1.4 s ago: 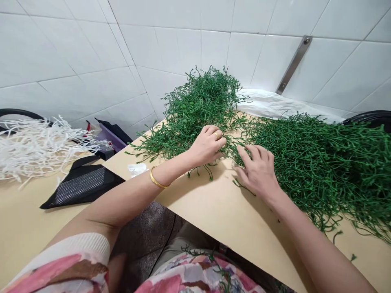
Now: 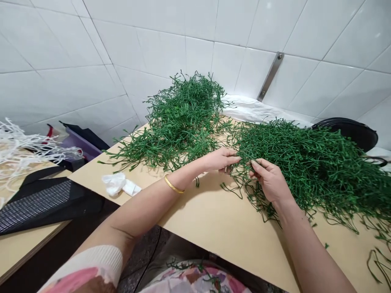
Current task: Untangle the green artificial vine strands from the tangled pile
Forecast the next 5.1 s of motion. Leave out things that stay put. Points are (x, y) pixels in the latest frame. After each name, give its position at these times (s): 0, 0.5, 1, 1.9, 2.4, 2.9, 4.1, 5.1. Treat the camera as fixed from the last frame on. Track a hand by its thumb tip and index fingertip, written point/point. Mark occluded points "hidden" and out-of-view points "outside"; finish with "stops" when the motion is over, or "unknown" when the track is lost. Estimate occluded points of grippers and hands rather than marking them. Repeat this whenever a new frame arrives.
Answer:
left hand: (245, 160)/(234, 165) (240, 160)/(234, 162) (236, 160)/(234, 165) (239, 169)/(236, 172) (228, 157)/(232, 153) (181, 133)/(177, 140) (227, 140)/(222, 144) (140, 130)/(118, 111)
right hand: (250, 163)/(252, 168) (274, 158)/(269, 157) (260, 161)/(259, 173) (248, 172)/(246, 155) (241, 174)/(238, 172) (254, 171)/(252, 170) (266, 168)/(262, 170) (263, 171)/(259, 171)

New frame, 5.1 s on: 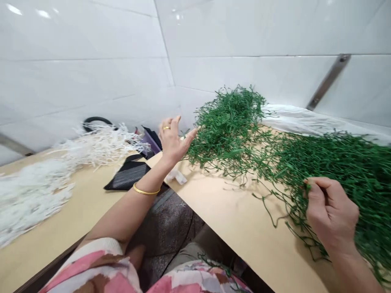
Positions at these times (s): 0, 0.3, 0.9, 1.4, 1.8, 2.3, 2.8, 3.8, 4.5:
small bunch of green vine strands: (307, 189) (296, 187) (307, 181) (378, 136) outside outside outside (381, 180) outside
left hand: (194, 132)/(181, 118) (193, 146)/(182, 137) (206, 143)/(199, 123) (232, 153)/(234, 148) (257, 163)/(268, 141) (262, 143)/(263, 145) (274, 139)/(272, 123) (317, 206)/(333, 199) (278, 141)/(276, 149)
right hand: (309, 185)/(304, 184) (299, 185)/(295, 183) (312, 178)/(306, 179) outside unknown

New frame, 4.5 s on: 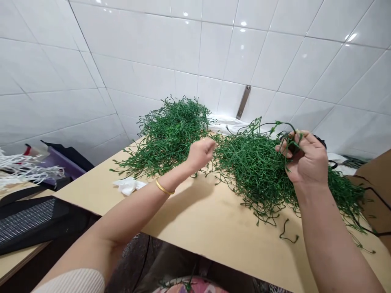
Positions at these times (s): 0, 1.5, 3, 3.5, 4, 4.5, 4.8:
small bunch of green vine strands: (285, 142) (208, 189) (220, 168) (228, 179) (226, 117) (223, 150) (223, 176)
left hand: (216, 146)/(216, 152) (222, 170)/(215, 171) (218, 154)/(216, 157) (236, 168)/(228, 178) (227, 119)/(229, 127) (227, 144)/(228, 145) (225, 169)/(220, 168)
right hand: (295, 134)/(295, 138) (244, 183)/(240, 186) (228, 176)/(229, 179) (231, 181)/(229, 175) (241, 186)/(240, 175) (240, 188)/(239, 181) (248, 190)/(245, 193)

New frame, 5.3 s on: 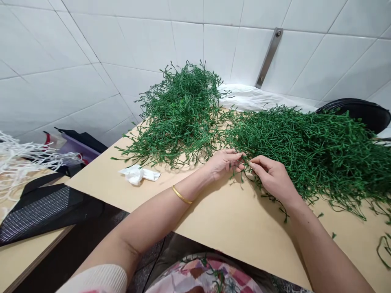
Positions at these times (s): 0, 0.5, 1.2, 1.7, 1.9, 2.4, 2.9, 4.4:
small bunch of green vine strands: (244, 166) (246, 172) (247, 176) (243, 168) (246, 167) (249, 168) (262, 166) (244, 169)
left hand: (243, 157)/(244, 156) (247, 165)/(242, 167) (247, 167)/(246, 169) (239, 156)/(236, 157) (238, 153)/(235, 155) (242, 156)/(238, 159) (242, 152)/(236, 156) (244, 159)/(234, 162)
right hand: (250, 164)/(248, 170) (251, 166)/(249, 169) (256, 164)/(251, 166) (258, 166)/(252, 163) (262, 162)/(255, 158) (248, 169)/(245, 165) (265, 156)/(265, 158) (249, 168)/(248, 172)

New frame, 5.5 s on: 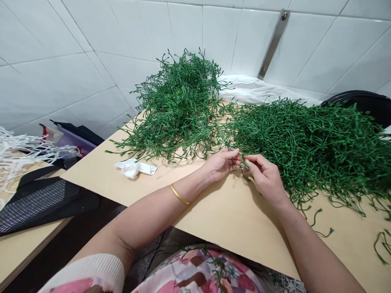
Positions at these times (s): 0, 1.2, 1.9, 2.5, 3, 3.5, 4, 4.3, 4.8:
small bunch of green vine strands: (243, 164) (241, 166) (242, 167) (241, 163) (240, 163) (241, 165) (240, 171) (240, 167) (241, 167)
left hand: (241, 152)/(237, 155) (241, 153)/(240, 158) (241, 156)/(236, 159) (237, 153)/(235, 155) (238, 152)/(231, 153) (241, 155)/(234, 155) (244, 160)/(237, 159) (246, 161)/(240, 163) (244, 155)/(237, 158)
right hand: (248, 163)/(243, 161) (248, 164)/(245, 169) (247, 164)/(248, 159) (243, 169)/(244, 169) (253, 165)/(252, 167) (250, 164)/(246, 157) (245, 168)/(240, 154) (247, 169)/(241, 155) (241, 166)/(242, 162)

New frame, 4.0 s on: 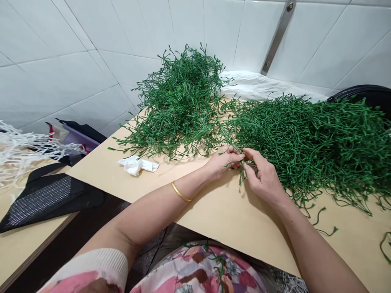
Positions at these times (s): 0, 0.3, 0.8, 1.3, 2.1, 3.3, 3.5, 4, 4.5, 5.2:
small bunch of green vine strands: (241, 168) (242, 164) (242, 164) (241, 166) (234, 168) (247, 160) (247, 160) (246, 162) (240, 163) (241, 160)
left hand: (245, 157)/(238, 156) (247, 159)/(241, 161) (246, 152)/(239, 156) (248, 150)/(244, 157) (243, 155)/(242, 155) (239, 144)/(245, 147) (242, 147)/(247, 148) (248, 151)/(253, 154) (244, 150)/(247, 152) (242, 152)/(247, 151)
right hand: (246, 165)/(242, 151) (249, 166)/(243, 152) (243, 164)/(243, 160) (245, 160)/(243, 160) (244, 167)/(242, 171) (266, 155)/(259, 154) (255, 156)/(249, 158) (247, 160)/(247, 158) (242, 160)/(243, 163) (288, 147)/(303, 130)

